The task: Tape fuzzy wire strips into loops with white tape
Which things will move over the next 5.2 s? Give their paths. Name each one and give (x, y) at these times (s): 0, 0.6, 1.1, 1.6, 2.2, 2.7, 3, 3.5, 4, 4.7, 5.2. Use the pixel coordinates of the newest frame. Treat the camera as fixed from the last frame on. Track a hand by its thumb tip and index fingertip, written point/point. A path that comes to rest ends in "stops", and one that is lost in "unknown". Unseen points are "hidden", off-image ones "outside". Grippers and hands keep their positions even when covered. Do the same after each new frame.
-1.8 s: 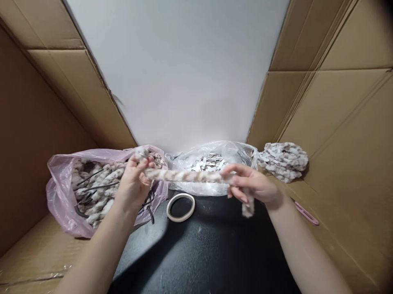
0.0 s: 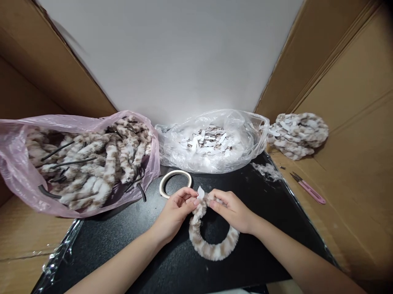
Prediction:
fuzzy white-brown wire strip: (213, 252) (216, 258) (216, 267) (216, 267) (213, 254) (214, 259) (214, 264) (215, 268) (215, 270) (214, 272) (217, 271)
left hand: (201, 201)/(196, 197) (202, 201)/(199, 203) (208, 213)/(204, 200) (205, 205)/(200, 198) (201, 202)/(197, 193) (201, 201)/(203, 201) (202, 203)/(199, 198) (202, 203)/(196, 200) (201, 208)/(197, 203) (194, 197)/(185, 193) (204, 205)/(202, 207)
right hand: (208, 203)/(213, 212) (205, 205)/(213, 215) (206, 198)/(205, 206) (205, 198)/(204, 209) (210, 194)/(211, 206) (207, 204)/(211, 216) (205, 208)/(211, 220) (205, 203)/(216, 216) (206, 210)/(213, 219) (200, 206)/(201, 204) (200, 209)/(199, 205)

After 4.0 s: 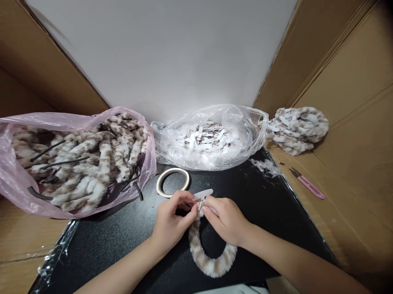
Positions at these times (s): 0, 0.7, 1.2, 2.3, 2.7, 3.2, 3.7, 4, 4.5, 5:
fuzzy white-brown wire strip: (213, 268) (212, 271) (215, 269) (214, 264) (214, 263) (220, 276) (218, 267) (223, 249) (213, 250) (207, 256)
left hand: (199, 206)/(195, 202) (191, 195)/(182, 191) (202, 204)/(200, 205) (194, 209)/(202, 209) (199, 206)/(198, 214) (206, 215)/(206, 218) (201, 208)/(202, 214) (199, 206)/(202, 218) (203, 210)/(201, 226) (204, 207)/(201, 217)
right hand: (204, 208)/(211, 217) (198, 205)/(199, 202) (197, 207)/(197, 204) (200, 208)/(201, 206) (199, 221)/(201, 208) (206, 206)/(206, 208) (205, 224)/(203, 208) (206, 213)/(204, 213) (206, 212)/(206, 215) (208, 211)/(206, 206)

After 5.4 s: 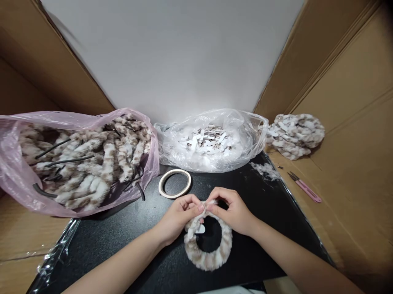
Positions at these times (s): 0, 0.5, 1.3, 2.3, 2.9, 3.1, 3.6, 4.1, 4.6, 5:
fuzzy white-brown wire strip: (209, 261) (210, 260) (220, 247) (255, 229) stops
pink thread snips: (305, 187) (305, 187) (306, 180) (260, 192) (255, 198) (254, 199) (254, 200) (258, 204) (257, 204) hidden
left hand: (207, 207)/(200, 210) (204, 210)/(200, 207) (210, 210)/(213, 201) (256, 185)/(250, 195) (254, 189)/(250, 198) (252, 189)/(250, 196) (253, 190)/(247, 193) (255, 194)/(251, 198) (254, 194)/(249, 199) (258, 195)/(251, 201)
right hand: (205, 207)/(207, 208) (208, 209)/(210, 211) (293, 173)/(301, 172) (270, 194)/(255, 203) (257, 199)/(255, 210) (256, 199)/(255, 211) (258, 201)/(253, 212) (260, 202)/(251, 204) (259, 200)/(254, 209) (258, 199)/(256, 210)

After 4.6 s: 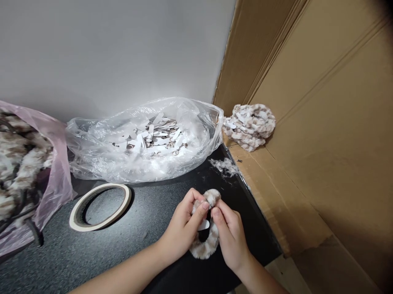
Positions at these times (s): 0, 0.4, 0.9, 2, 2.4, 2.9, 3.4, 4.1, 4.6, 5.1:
fuzzy white-brown wire strip: (204, 249) (204, 250) (203, 249) outside outside outside (158, 293) outside stops
pink thread snips: (212, 212) hidden hidden (199, 185) (245, 158) (172, 210) (188, 196) (197, 190) (189, 193) (261, 169)
left hand: (207, 202)/(203, 209) (210, 204)/(205, 211) (211, 206)/(203, 213) (208, 245)/(198, 250) (167, 222)/(162, 232) (159, 221)/(155, 222) (162, 221)/(157, 217) (162, 222)/(159, 219) stops
right hand: (213, 208)/(209, 219) (212, 207)/(210, 220) (211, 209)/(210, 222) (195, 184)/(198, 189) (240, 158)/(248, 163) (153, 233)/(178, 221) (163, 211)/(190, 203) (174, 196)/(195, 197) (192, 184)/(190, 194) (258, 168)/(258, 165)

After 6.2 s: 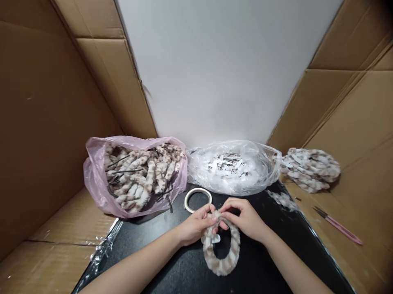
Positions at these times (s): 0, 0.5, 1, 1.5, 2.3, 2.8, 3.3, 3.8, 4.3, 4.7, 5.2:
fuzzy white-brown wire strip: (222, 265) (224, 273) (214, 254) (222, 166) (211, 163) (211, 168) (211, 168) (212, 166) (211, 167) (217, 195) (204, 165)
white tape roll: (198, 200) (195, 201) (231, 191) (233, 180) (221, 172) (217, 170) (215, 171) (217, 171) (218, 173) (227, 185) (213, 173)
left hand: (219, 218)/(213, 215) (221, 269)/(221, 280) (210, 209)/(209, 221) (228, 189)/(217, 196) (219, 181)/(208, 190) (223, 183)/(214, 187) (222, 183)/(221, 182) (221, 182)/(216, 184) (219, 182)/(205, 190) (221, 187)/(213, 198) (216, 176)/(202, 187)
right hand: (222, 212)/(220, 214) (190, 221)/(192, 212) (238, 190)/(239, 195) (250, 178)/(243, 174) (230, 177)/(237, 174) (227, 179)/(235, 182) (226, 176)/(231, 175) (226, 176)/(235, 165) (228, 176)/(232, 175) (237, 168)/(246, 166) (240, 179)/(252, 180)

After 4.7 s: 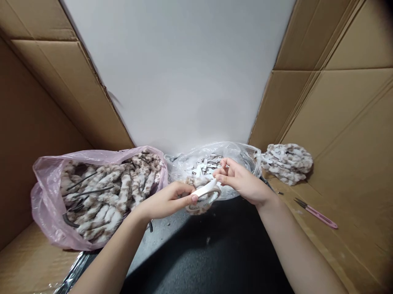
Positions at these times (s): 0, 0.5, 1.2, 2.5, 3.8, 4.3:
fuzzy white-brown wire strip: (196, 206) (181, 174) (185, 180) (183, 187) (203, 191) (203, 191)
white tape roll: (205, 194) (190, 182) (179, 190) (180, 206) (182, 226) (182, 226)
piece of white tape: hidden (204, 188) (209, 185) (201, 198) (231, 144) (235, 145)
left hand: (200, 197)/(193, 210) (194, 185)/(181, 199) (193, 191)/(187, 205) (171, 183)/(154, 199) unknown
right hand: (214, 174)/(224, 170) (211, 188)/(226, 187) (224, 172)/(238, 171) (227, 201)/(224, 216) (200, 188)/(218, 148) (204, 177)/(224, 149)

